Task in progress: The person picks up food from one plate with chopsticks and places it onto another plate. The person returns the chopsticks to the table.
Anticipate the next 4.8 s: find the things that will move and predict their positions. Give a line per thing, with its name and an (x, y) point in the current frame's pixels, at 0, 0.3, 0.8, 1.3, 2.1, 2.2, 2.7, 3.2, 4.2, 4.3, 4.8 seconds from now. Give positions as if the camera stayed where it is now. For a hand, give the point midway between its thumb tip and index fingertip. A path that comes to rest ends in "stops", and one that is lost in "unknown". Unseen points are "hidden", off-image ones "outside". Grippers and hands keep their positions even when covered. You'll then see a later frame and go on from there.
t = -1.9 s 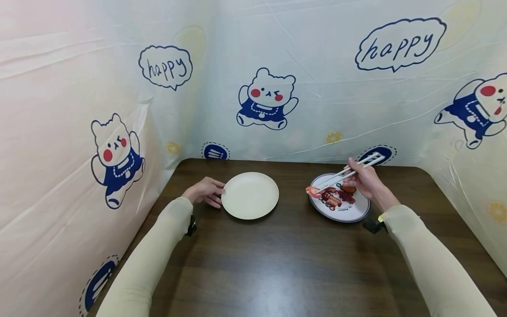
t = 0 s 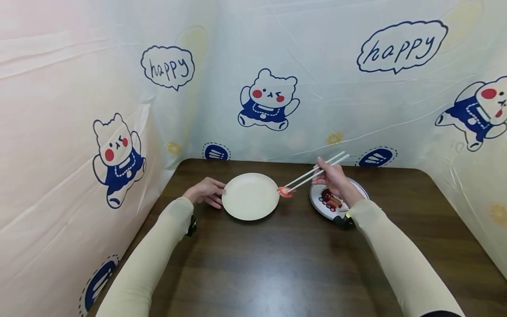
pair of pale green chopsticks: (316, 173) (309, 172) (301, 175) (292, 177) (282, 179) (281, 179) (277, 179) (273, 179) (275, 176) (275, 177) (279, 175)
pink shrimp: (285, 192) (278, 193) (270, 196) (263, 198) (252, 201) (251, 201) (245, 200) (242, 199) stops
right hand: (309, 163) (302, 163) (292, 166) (286, 168) (275, 171) (273, 171) (268, 171) (265, 171) (267, 168) stops

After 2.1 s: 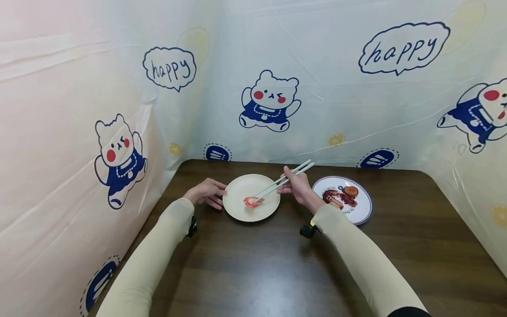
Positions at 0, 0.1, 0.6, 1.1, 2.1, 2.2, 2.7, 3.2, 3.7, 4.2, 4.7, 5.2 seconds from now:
pair of pale green chopsticks: (284, 180) (282, 180) (278, 180) (274, 180) (276, 178) (276, 178) (280, 176) (284, 177) (287, 175) (287, 178) (294, 175) (300, 173)
pink shrimp: (253, 202) (252, 202) (246, 201) (243, 200) stops
right hand: (276, 172) (275, 172) (269, 172) (266, 172) (268, 169) (269, 169) (271, 168) (276, 169) (279, 167) (278, 168) (285, 165) (292, 162)

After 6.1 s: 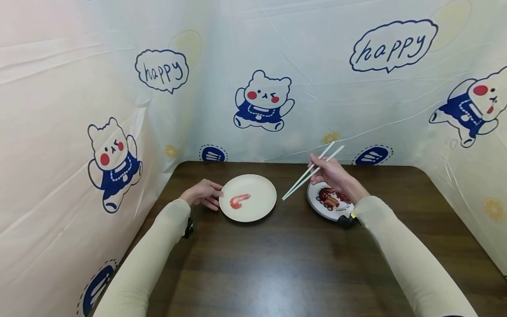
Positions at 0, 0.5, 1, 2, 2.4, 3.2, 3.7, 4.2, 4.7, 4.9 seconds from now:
pair of pale green chopsticks: (311, 171) (322, 170) (334, 171) (348, 173) (355, 172) (366, 170) (365, 174) stops
right hand: (304, 161) (314, 161) (326, 162) (338, 164) (346, 165) (354, 164) (353, 166) stops

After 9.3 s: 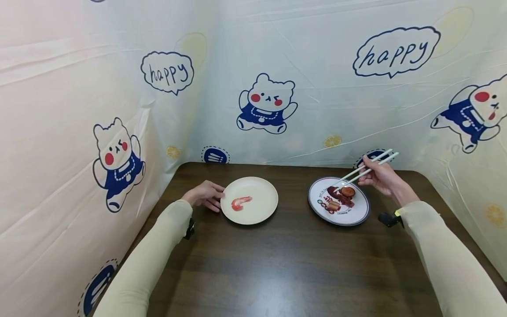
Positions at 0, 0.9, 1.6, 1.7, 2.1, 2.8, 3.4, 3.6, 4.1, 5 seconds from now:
pair of pale green chopsticks: (364, 170) (356, 170) (346, 171) (345, 171) (338, 172) (331, 173) (326, 174) (322, 173) (315, 175) (305, 176)
dark brown curved food piece: (332, 191) (323, 190) (314, 191) (313, 191) (307, 191) (301, 192) (296, 192) (293, 192) (285, 194) (274, 196)
right hand: (356, 163) (347, 163) (338, 165) (337, 165) (331, 165) (324, 165) (319, 165) (316, 165) (308, 167) (297, 169)

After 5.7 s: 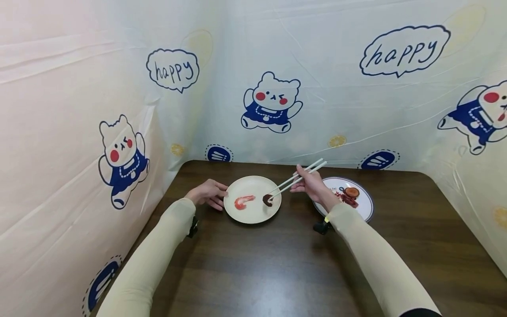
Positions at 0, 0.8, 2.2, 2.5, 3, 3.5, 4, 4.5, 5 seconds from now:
pair of pale green chopsticks: (296, 179) (287, 181) (279, 184) (278, 184) (279, 184) (278, 185) (281, 183) (283, 181) (285, 181)
dark brown curved food piece: (267, 199) (257, 202) (250, 207) stops
right hand: (289, 170) (278, 174) (271, 176) (270, 177) (269, 177) (269, 177) (272, 174) (274, 172) (276, 172)

